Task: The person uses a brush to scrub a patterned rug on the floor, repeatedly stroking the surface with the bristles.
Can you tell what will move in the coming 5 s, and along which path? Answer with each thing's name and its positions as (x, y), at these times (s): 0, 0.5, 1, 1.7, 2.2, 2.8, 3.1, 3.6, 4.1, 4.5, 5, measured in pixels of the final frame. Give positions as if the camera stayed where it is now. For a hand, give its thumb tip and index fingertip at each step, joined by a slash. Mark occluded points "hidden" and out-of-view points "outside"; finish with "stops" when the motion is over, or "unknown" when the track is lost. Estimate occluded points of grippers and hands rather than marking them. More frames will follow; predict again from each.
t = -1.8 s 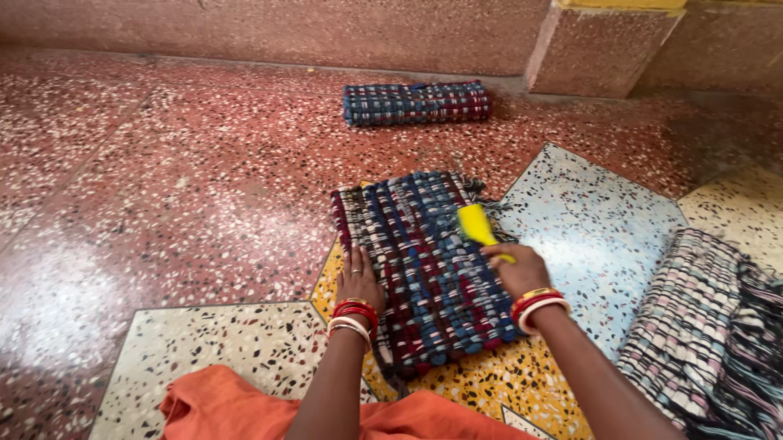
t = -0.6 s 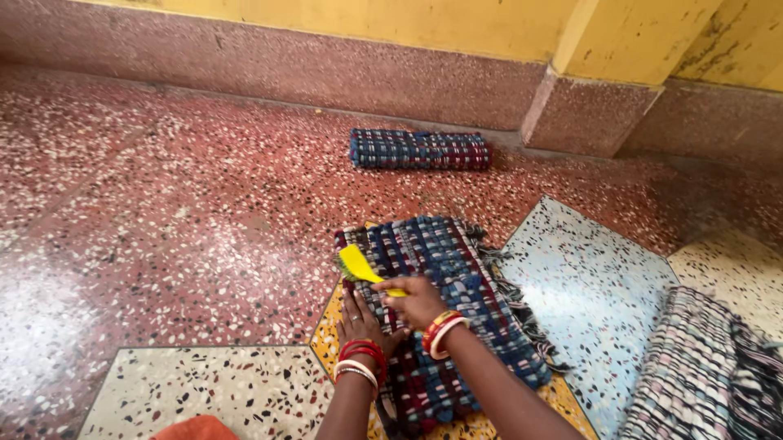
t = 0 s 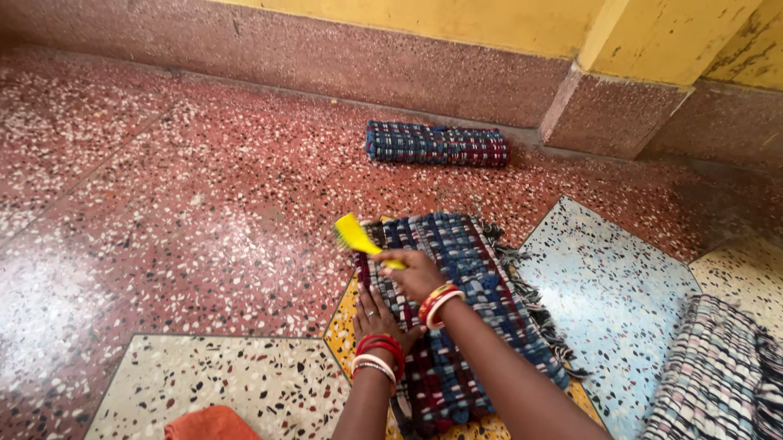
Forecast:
yellow scrub brush: (365, 244) (528, 234) (512, 278) (450, 336) (506, 330) (552, 337) (506, 369) (469, 403) (543, 347) (557, 341) (519, 328)
blue and maroon fringed woven rug: (462, 312) (450, 319) (456, 322) (448, 297) (433, 298) (445, 304) (446, 298) (454, 292) (445, 300) (446, 290) (446, 275)
left hand: (424, 331)/(368, 286) (421, 330)/(365, 287) (446, 384)/(394, 298) (445, 384)/(403, 303) (441, 384)/(394, 315) (425, 417)/(387, 336) (422, 416)/(390, 335) (420, 417)/(389, 334) (426, 420)/(390, 335) (420, 357)/(362, 314) (403, 291)/(390, 264)
right hand: (390, 271)/(383, 262) (527, 256)/(519, 250) (527, 309)/(517, 296) (480, 379)/(469, 364) (533, 377)/(520, 350) (564, 376)/(566, 340) (538, 407)/(523, 366) (520, 435)/(497, 401) (576, 380)/(555, 356) (592, 360)/(581, 343) (547, 359)/(540, 336)

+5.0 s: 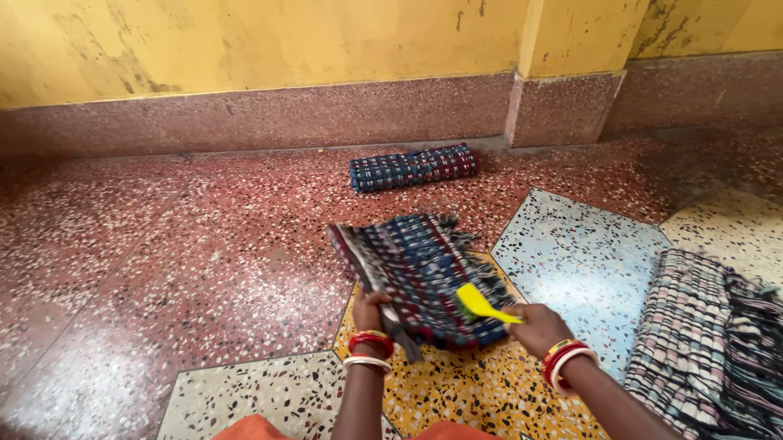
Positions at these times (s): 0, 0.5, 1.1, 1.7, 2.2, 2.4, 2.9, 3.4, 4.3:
yellow scrub brush: (485, 308) (451, 295) (495, 287) (491, 286) (465, 302) (430, 347) (469, 328) (520, 311) (440, 368)
blue and maroon fringed woven rug: (422, 279) (331, 258) (406, 289) (408, 291) (404, 307) (408, 301) (405, 302) (412, 306) (412, 296)
left hand: (386, 299)/(375, 280) (339, 279)/(341, 258) (395, 305)/(351, 299) (382, 296)/(358, 287) (396, 362)/(353, 358) (389, 356)/(347, 345) (401, 370)/(352, 337) (413, 378)/(369, 321) (434, 397)/(379, 333)
right hand: (510, 327)/(505, 311) (476, 323)/(472, 307) (500, 312)/(495, 301) (500, 319)/(490, 301) (479, 338)/(472, 322) (466, 367)/(449, 346) (498, 351)/(490, 333) (536, 331)/(535, 312) (482, 386)/(463, 368)

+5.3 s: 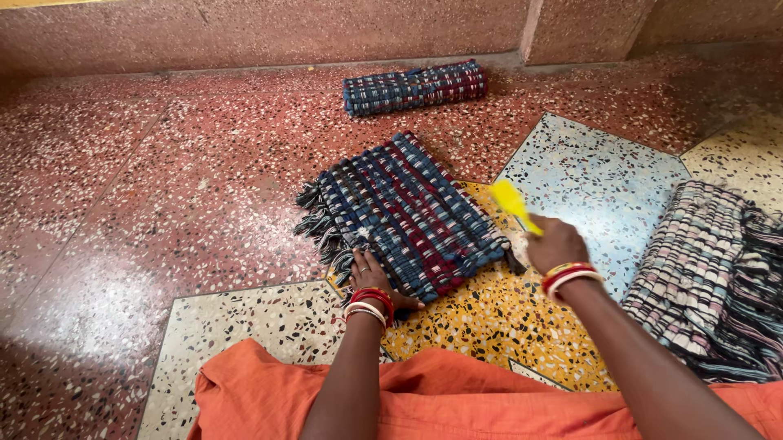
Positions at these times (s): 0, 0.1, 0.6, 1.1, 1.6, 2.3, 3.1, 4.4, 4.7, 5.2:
yellow scrub brush: (515, 208) (463, 218) (530, 204) (496, 211) (414, 221) (425, 216) (480, 174) (405, 159) (421, 153) (475, 158)
blue and maroon fringed woven rug: (406, 218) (406, 216) (417, 225) (416, 230) (418, 229) (421, 238) (426, 238) (426, 229) (428, 235) (428, 236)
left hand: (423, 306)/(364, 249) (424, 308)/(366, 250) (430, 296)/(371, 250) (426, 292)/(365, 237) (427, 297)/(372, 238) (429, 277)/(360, 227) stops
right hand: (528, 234)/(529, 215) (475, 243)/(478, 223) (538, 230)/(542, 212) (511, 237)/(506, 213) (439, 244)/(429, 225) (453, 239)/(447, 224) (495, 200)/(495, 181) (430, 169)/(426, 163) (437, 174)/(438, 161) (477, 191)/(478, 176)

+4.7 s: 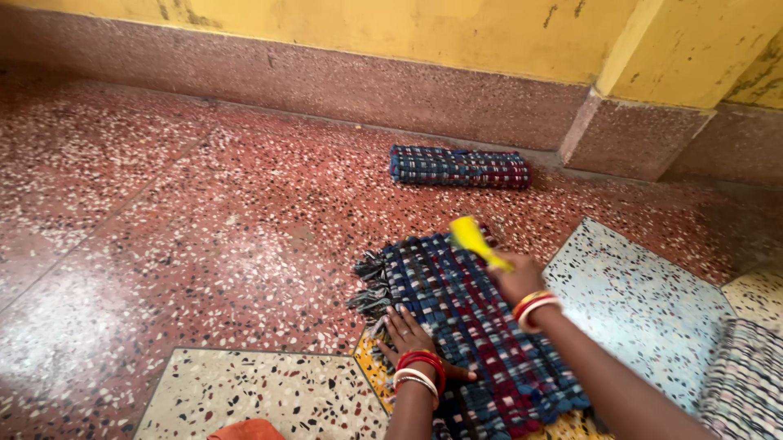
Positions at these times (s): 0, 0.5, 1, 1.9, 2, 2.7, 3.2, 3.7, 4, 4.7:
yellow scrub brush: (478, 244) (537, 263) (552, 299) (495, 373) (510, 369) (581, 370) (562, 393) (586, 398) (584, 387) (591, 371)
blue and maroon fringed woven rug: (471, 332) (476, 337) (476, 340) (472, 337) (473, 339) (480, 332) (474, 339) (480, 350) (486, 352) (519, 350)
left hand: (466, 379)/(400, 311) (473, 385)/(401, 310) (477, 384)/(401, 312) (489, 424)/(430, 331) (489, 425)/(432, 330) (476, 427)/(424, 340) (467, 431)/(427, 349) (472, 435)/(442, 350) (487, 439)/(458, 351) (511, 428)/(473, 350)
right hand: (493, 270)/(493, 255) (536, 299)/(537, 282) (571, 329)/(567, 310) (539, 411)/(523, 382) (548, 405)/(531, 375) (609, 406)/(595, 380) outside/(572, 405) outside/(605, 403) (607, 423)/(600, 392) (622, 413)/(606, 380)

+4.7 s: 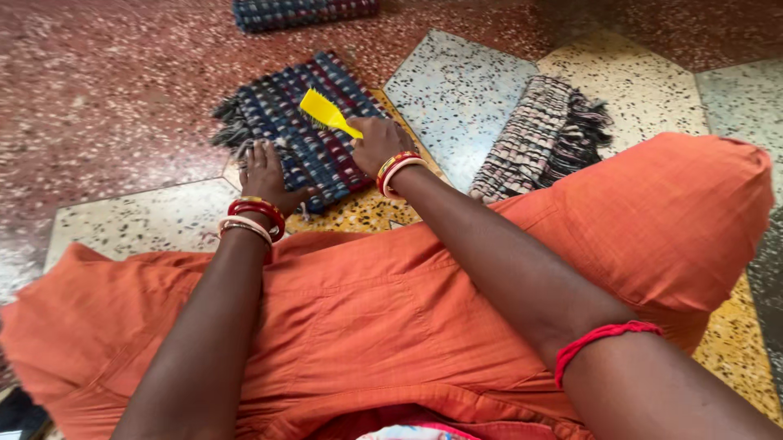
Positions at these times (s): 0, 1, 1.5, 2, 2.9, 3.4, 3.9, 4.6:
yellow scrub brush: (332, 116) (375, 110) (378, 121) (363, 116) (333, 126) (325, 98) (382, 72) (426, 80)
blue and maroon fringed woven rug: (306, 132) (297, 131) (306, 134) (272, 133) (275, 144) (273, 131) (300, 138) (288, 147)
left hand: (313, 195)/(268, 143) (316, 200)/(268, 164) (323, 195)/(274, 159) (348, 193)/(315, 135) (261, 171)/(207, 165) (313, 131)/(302, 120) (271, 175)/(216, 159) (194, 142)/(134, 130)
right hand: (359, 142)/(350, 123) (381, 135)/(387, 126) (386, 152)/(397, 152) (348, 143)/(361, 150) (336, 152)/(341, 158) (313, 119)/(323, 131) (377, 111)/(389, 95) (415, 106)/(424, 105)

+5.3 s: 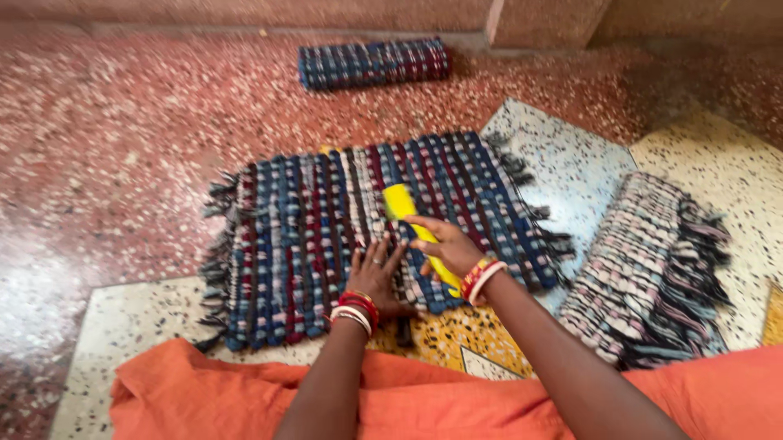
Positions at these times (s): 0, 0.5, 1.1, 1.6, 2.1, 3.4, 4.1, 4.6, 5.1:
yellow scrub brush: (414, 224) (558, 174) (598, 185) (455, 209) (417, 225) (475, 234) (471, 245) (519, 194) (590, 175)
blue and maroon fringed woven rug: (377, 235) (364, 232) (368, 224) (364, 219) (372, 222) (368, 217) (363, 225) (370, 222) (390, 246)
left hand: (422, 318)/(402, 240) (419, 306)/(394, 236) (420, 283)/(389, 232) (419, 283)/(387, 233) (416, 284)/(385, 232) (417, 288)/(383, 238) (426, 293)/(410, 241) (417, 273)/(413, 272) (450, 304)/(442, 306)
right hand: (416, 245)/(406, 222) (535, 204)/(531, 188) (558, 212)/(549, 205) (479, 227)/(466, 228) (453, 243)/(441, 248) (497, 247)/(480, 230) (513, 256)/(496, 244) (538, 210)/(533, 204) (591, 205)/(583, 189)

